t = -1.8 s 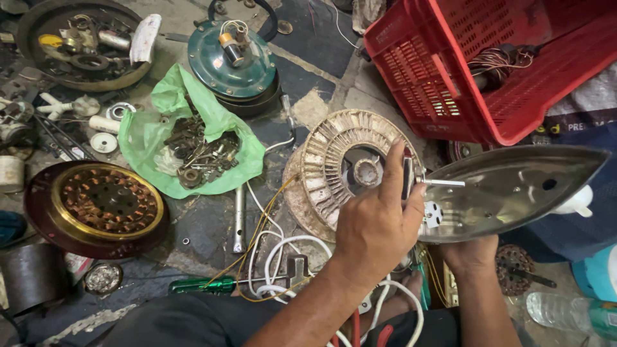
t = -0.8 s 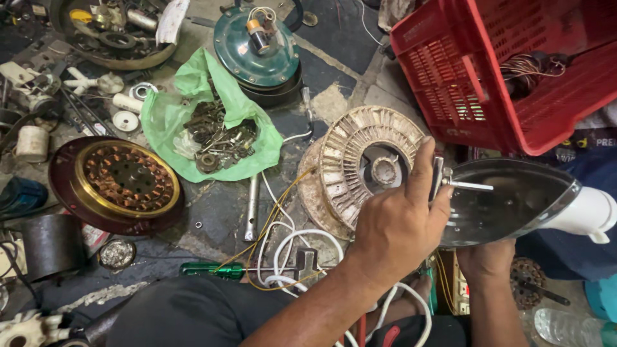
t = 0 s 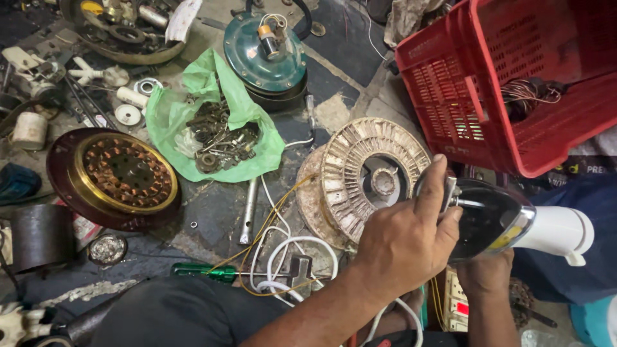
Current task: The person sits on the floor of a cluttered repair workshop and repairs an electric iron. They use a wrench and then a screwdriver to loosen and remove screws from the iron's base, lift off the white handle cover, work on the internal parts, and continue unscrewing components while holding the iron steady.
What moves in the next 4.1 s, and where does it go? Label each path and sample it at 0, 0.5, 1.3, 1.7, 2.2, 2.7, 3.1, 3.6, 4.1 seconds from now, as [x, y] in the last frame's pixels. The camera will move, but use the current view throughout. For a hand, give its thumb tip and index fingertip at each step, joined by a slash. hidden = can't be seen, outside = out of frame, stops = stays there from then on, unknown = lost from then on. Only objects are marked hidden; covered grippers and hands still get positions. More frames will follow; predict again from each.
electric iron body with white handle and chrome cover: [521, 224] [504, 221] [405, 194] [370, 189] [343, 194] [336, 193] [333, 194] [321, 194] [328, 195]
metal iron soleplate: [448, 195] [447, 195] [373, 224] [342, 224] [324, 225] [319, 225] [316, 225] [306, 223] [312, 226]
left hand: [458, 216]/[436, 154] [452, 218]/[433, 156] [378, 172]/[348, 144] [320, 173]/[295, 156] [283, 176]/[266, 156] [283, 208]/[274, 160] [278, 205]/[270, 161] [263, 205]/[256, 166] [274, 208]/[264, 168]
right hand: [466, 228]/[476, 208] [473, 227]/[473, 211] [433, 233]/[448, 201] [390, 231]/[409, 201] [369, 235]/[393, 187] [367, 232]/[390, 188] stops

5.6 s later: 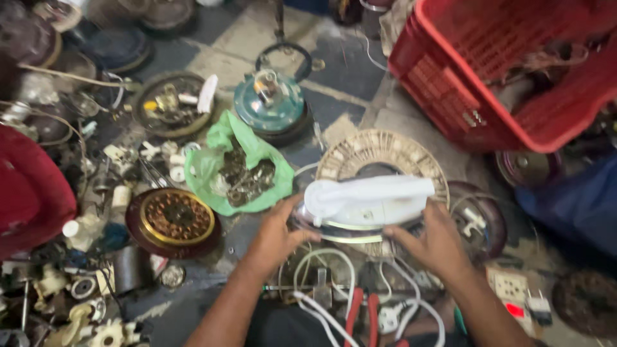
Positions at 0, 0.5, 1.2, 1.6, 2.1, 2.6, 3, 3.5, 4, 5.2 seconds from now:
electric iron body with white handle and chrome cover: [362, 205] [373, 196] [381, 199] [385, 199] [379, 202] stops
metal iron soleplate: [352, 238] [365, 231] [375, 234] [384, 235] stops
yellow-handled screwdriver: hidden outside [375, 314] [446, 212] [414, 198] [416, 198] [407, 191] [410, 189] [407, 193] [407, 195]
left hand: [319, 239]/[305, 193] [323, 229]/[310, 184] [340, 233]/[326, 177] [366, 216]/[346, 179] stops
right hand: [387, 230]/[414, 197] [437, 228]/[458, 209] [388, 330]/[385, 311] [452, 216]/[464, 193] [425, 201]/[441, 157] [425, 200]/[442, 157] [408, 193]/[420, 153] [418, 191]/[417, 159] [403, 191]/[416, 160] [405, 190]/[417, 156]

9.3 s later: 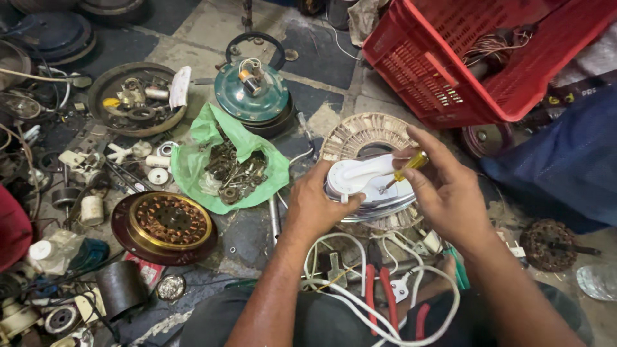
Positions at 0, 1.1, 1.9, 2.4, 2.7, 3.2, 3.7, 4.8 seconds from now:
yellow-handled screwdriver: [408, 169] [413, 169] [408, 174] [413, 172] [415, 176] [474, 181] [434, 198] [431, 190]
left hand: [362, 196]/[343, 168] [362, 195]/[343, 166] [356, 200]/[336, 168] [362, 200]/[342, 170] [363, 202]/[340, 167] [364, 198]/[345, 167] [346, 213]/[329, 170] [333, 222]/[316, 183]
right hand: [404, 173]/[411, 133] [404, 169]/[414, 141] [400, 179]/[407, 147] [404, 172]/[416, 137] [404, 177]/[417, 140] [453, 175]/[461, 165] [409, 200]/[419, 180] [410, 184]/[414, 172]

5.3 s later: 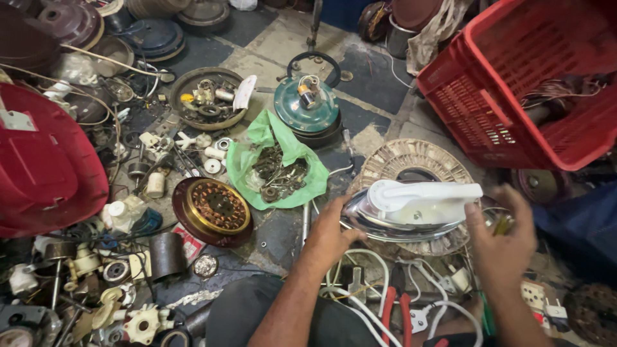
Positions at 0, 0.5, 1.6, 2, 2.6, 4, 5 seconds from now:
electric iron body with white handle and chrome cover: [410, 208] [403, 208] [400, 209] [399, 206] [392, 209] [361, 213] [380, 208]
yellow-handled screwdriver: [501, 226] hidden hidden hidden [424, 194] [503, 224] [433, 191]
left hand: [363, 237]/[347, 196] [375, 240]/[351, 194] [372, 229]/[354, 193] [360, 216]/[349, 194] [383, 221]/[356, 204] [384, 195]/[360, 165] [404, 184]/[377, 153]
right hand: [461, 210]/[487, 188] [408, 208]/[395, 178] [414, 208]/[406, 179] [412, 204]/[407, 176] [405, 206]/[401, 177] [529, 205]/[500, 202] [418, 199]/[441, 162]

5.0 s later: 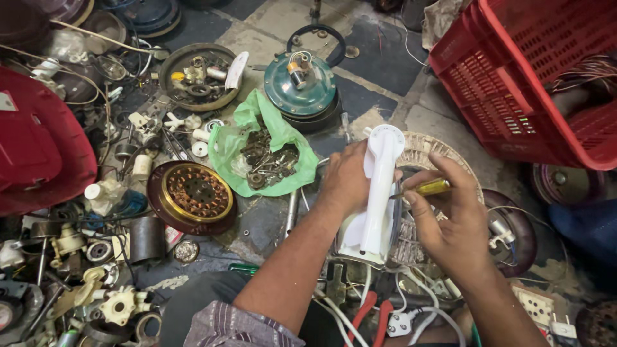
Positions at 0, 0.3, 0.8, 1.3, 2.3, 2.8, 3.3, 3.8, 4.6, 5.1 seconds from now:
yellow-handled screwdriver: [426, 188] [420, 186] [422, 176] [406, 170] [395, 198] [396, 200] [395, 206] [476, 170] [418, 174] [413, 171]
left hand: [402, 176]/[376, 141] [400, 178]/[375, 143] [397, 176]/[374, 138] [392, 174]/[368, 138] [395, 175]/[363, 139] stops
right hand: [410, 196]/[436, 156] [410, 199]/[414, 162] [410, 189]/[424, 142] [400, 185]/[406, 142] [389, 205]/[392, 188] [383, 204]/[387, 186] [376, 202]/[393, 203] [462, 155]/[457, 162] [406, 183]/[424, 136] [399, 183]/[412, 138]

